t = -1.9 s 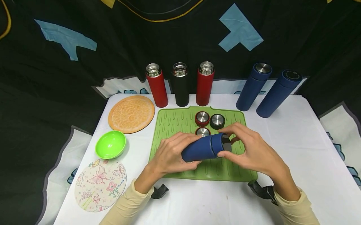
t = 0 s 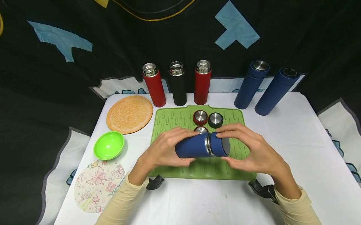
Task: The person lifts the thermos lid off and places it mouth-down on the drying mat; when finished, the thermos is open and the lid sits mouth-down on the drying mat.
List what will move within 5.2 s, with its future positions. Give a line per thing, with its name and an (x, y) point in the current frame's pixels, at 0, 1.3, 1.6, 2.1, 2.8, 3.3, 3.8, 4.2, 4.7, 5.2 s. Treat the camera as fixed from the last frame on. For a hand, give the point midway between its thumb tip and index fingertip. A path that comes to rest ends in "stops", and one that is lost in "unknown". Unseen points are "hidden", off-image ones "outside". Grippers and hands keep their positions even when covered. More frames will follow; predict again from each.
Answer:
blue thermos body: (191, 147) (222, 89) (226, 84) stops
blue lid with plain black top: (220, 145) (225, 138) (222, 137) (219, 137) stops
blue thermos body: (273, 95) (273, 95) (273, 95) (273, 95) (273, 95) (273, 95) (273, 95) (273, 96) (273, 95) (267, 101)
blue lid with black display top: (288, 75) (288, 75) (288, 75) (288, 75) (288, 75) (288, 75) (288, 75) (287, 76) (287, 76) (279, 81)
left hand: (192, 147) (217, 85) (221, 81) (221, 80) (220, 79) (207, 97) (164, 128) (155, 141) (154, 146) (154, 146)
right hand: (215, 147) (216, 137) (213, 138) (210, 138) (212, 138) (222, 134) (265, 109) (270, 96) (268, 95) (262, 102)

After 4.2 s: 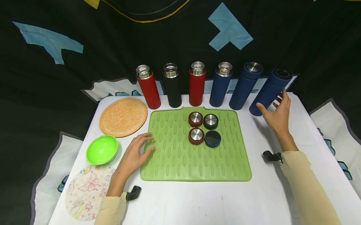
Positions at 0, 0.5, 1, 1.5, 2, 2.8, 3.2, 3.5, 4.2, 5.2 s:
blue thermos body: (267, 96) (267, 96) (261, 102) (235, 122) (213, 143) (206, 155) (207, 152) (208, 155) (211, 157) (211, 158)
blue lid with black display top: (280, 77) (281, 77) (273, 82) (238, 98) (198, 123) (179, 142) (180, 140) (182, 145) (183, 148) (182, 149)
left hand: (150, 143) (149, 149) (149, 149) (150, 149) (166, 137) (178, 143) (179, 140) (181, 144) (181, 146) (181, 149)
right hand: (264, 97) (262, 95) (256, 103) (231, 120) (208, 142) (199, 154) (201, 153) (202, 156) (205, 158) (204, 159)

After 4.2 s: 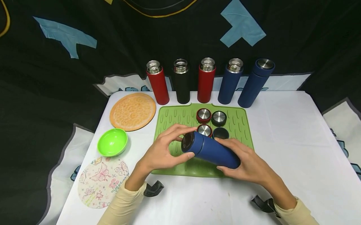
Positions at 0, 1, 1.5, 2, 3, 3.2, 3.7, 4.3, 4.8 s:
blue thermos body: (219, 153) (219, 154) (218, 155) (218, 155) (219, 152) (220, 149) (247, 128) (279, 102) (281, 93)
blue lid with black display top: (192, 142) (192, 144) (194, 143) (193, 145) (192, 141) (187, 133) (182, 122) (184, 117) (185, 117)
left hand: (189, 141) (190, 144) (194, 144) (193, 145) (193, 139) (187, 132) (181, 120) (183, 115) (183, 115)
right hand: (213, 154) (212, 155) (211, 155) (211, 155) (214, 152) (219, 151) (244, 131) (274, 102) (277, 92)

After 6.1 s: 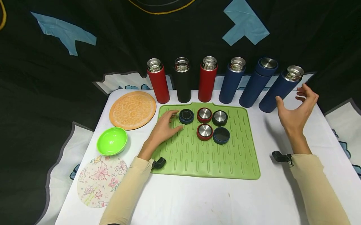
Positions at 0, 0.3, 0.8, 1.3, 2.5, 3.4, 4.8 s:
blue thermos body: (255, 87) (255, 87) (255, 87) (254, 88) (250, 118) (218, 153) (218, 157)
blue lid with silver top: (267, 66) (267, 66) (267, 66) (265, 68) (251, 91) (191, 140) (192, 149)
left hand: (177, 119) (165, 125) (158, 135) (157, 140) (158, 139) (184, 142) (191, 148)
right hand: (283, 91) (265, 92) (254, 86) (251, 86) (246, 113) (211, 153) (210, 157)

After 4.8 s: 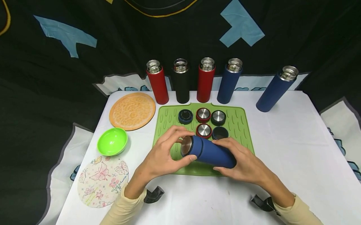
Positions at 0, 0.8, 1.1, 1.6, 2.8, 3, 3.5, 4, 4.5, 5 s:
blue thermos body: (217, 154) (219, 156) (218, 158) (219, 156) (219, 157) (219, 157) (223, 149) (243, 120) (253, 95) (252, 84)
blue lid with silver top: (191, 146) (193, 148) (192, 151) (192, 150) (192, 151) (190, 150) (181, 142) (179, 133) stops
left hand: (191, 146) (190, 149) (190, 152) (189, 151) (190, 153) (189, 151) (181, 142) (179, 132) stops
right hand: (209, 155) (210, 157) (210, 159) (211, 158) (211, 158) (210, 158) (220, 150) (241, 121) (248, 94) (248, 82)

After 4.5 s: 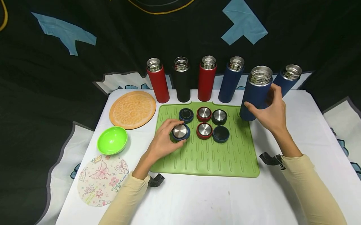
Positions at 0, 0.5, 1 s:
blue thermos body: (255, 94) (254, 83) (254, 84)
right hand: (250, 94) (250, 81) (250, 81)

